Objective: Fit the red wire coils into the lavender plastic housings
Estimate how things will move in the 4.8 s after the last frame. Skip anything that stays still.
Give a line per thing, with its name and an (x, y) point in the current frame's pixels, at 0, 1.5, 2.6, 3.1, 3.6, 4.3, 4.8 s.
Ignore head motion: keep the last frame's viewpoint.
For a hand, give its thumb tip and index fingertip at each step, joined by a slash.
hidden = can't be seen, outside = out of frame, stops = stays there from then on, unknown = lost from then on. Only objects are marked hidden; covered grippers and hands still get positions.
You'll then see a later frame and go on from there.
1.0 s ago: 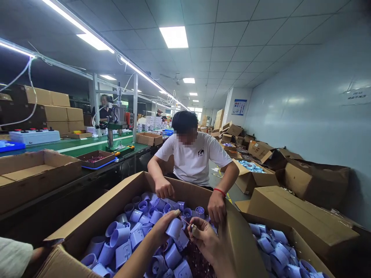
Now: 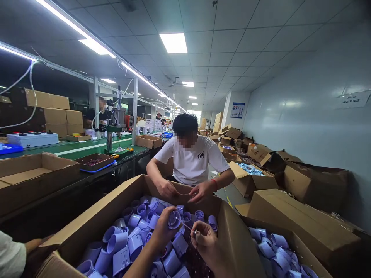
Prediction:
lavender plastic housing: (174, 220) (179, 228) (181, 233) (181, 245) (184, 232) (182, 231) (182, 237)
red wire coil: (196, 233) (184, 233) hidden hidden hidden hidden hidden
left hand: (178, 223)/(177, 211) (178, 235)/(185, 220) (181, 239)/(187, 228) (172, 259)/(187, 252) (183, 239)/(190, 223) (181, 240)/(188, 227) (177, 249)/(190, 229)
right hand: (195, 234)/(193, 232) (179, 235)/(182, 233) (185, 232)/(179, 231) (190, 241)/(183, 226) (186, 231)/(184, 217) (184, 234)/(178, 228) (183, 238)/(174, 236)

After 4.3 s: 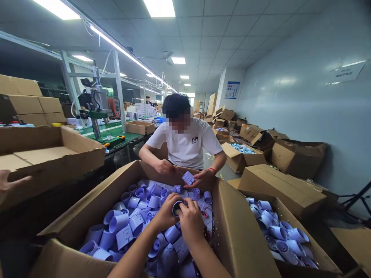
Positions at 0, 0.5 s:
left hand: (178, 215)/(184, 204) (175, 224)/(187, 205)
right hand: (181, 210)/(175, 206) (180, 214)/(172, 213)

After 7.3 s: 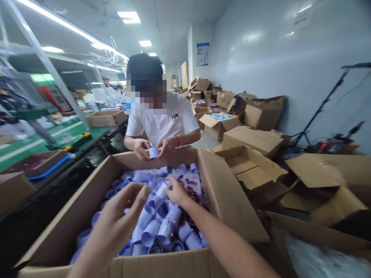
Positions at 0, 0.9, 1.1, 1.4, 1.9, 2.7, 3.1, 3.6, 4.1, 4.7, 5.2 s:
red wire coil: hidden hidden hidden hidden (162, 181) (168, 182) (170, 187) (174, 176) (160, 186) (167, 177) (161, 187)
left hand: (148, 190)/(147, 191) (151, 181)/(143, 178) (152, 185)/(147, 180) (152, 187)/(148, 181) (163, 189)/(163, 179) (164, 190)/(166, 188) (163, 195)/(163, 197) (160, 187)/(163, 187) (159, 187)/(166, 189) (161, 192)/(152, 172) (159, 186)/(151, 177)
right hand: (164, 193)/(162, 181) (161, 212)/(158, 214) (158, 219)/(157, 216) (159, 208)/(154, 212) (162, 183)/(159, 186) (171, 179)/(168, 180) (174, 187)/(171, 189) (170, 177)/(170, 176) (164, 188)/(157, 187) (170, 178)/(168, 174) (162, 187)/(162, 189)

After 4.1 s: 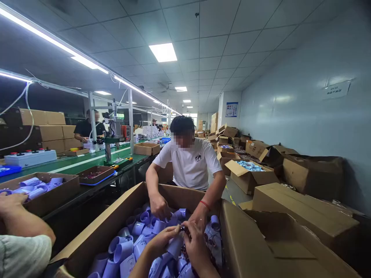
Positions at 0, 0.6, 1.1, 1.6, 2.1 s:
red wire coil: (182, 228) (191, 219) (185, 229) (180, 232) (183, 230)
left hand: (181, 228)/(186, 234) (180, 237)/(176, 209) (180, 228)/(175, 213) (180, 232)/(178, 219) (180, 238)/(185, 223)
right hand: (185, 232)/(178, 227) (194, 221)/(192, 216) (186, 228)/(184, 231) (180, 232)/(179, 236) (183, 232)/(180, 229)

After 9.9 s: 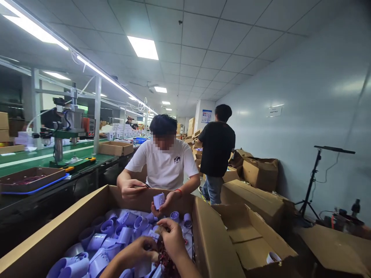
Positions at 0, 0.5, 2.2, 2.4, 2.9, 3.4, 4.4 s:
red wire coil: (158, 230) (164, 227) (168, 228) (163, 235) (145, 246) (145, 246) (147, 242)
left hand: (161, 261)/(158, 260) (160, 251)/(155, 257) (146, 227)/(139, 212) (140, 214)/(136, 214) (137, 214)/(140, 219) (139, 212)/(144, 215) unknown
right hand: (157, 229)/(154, 228) (164, 223)/(165, 213) (168, 228)/(168, 222) (164, 231)/(164, 228) (146, 248)/(146, 247) (144, 248)/(146, 245) (147, 243)/(147, 242)

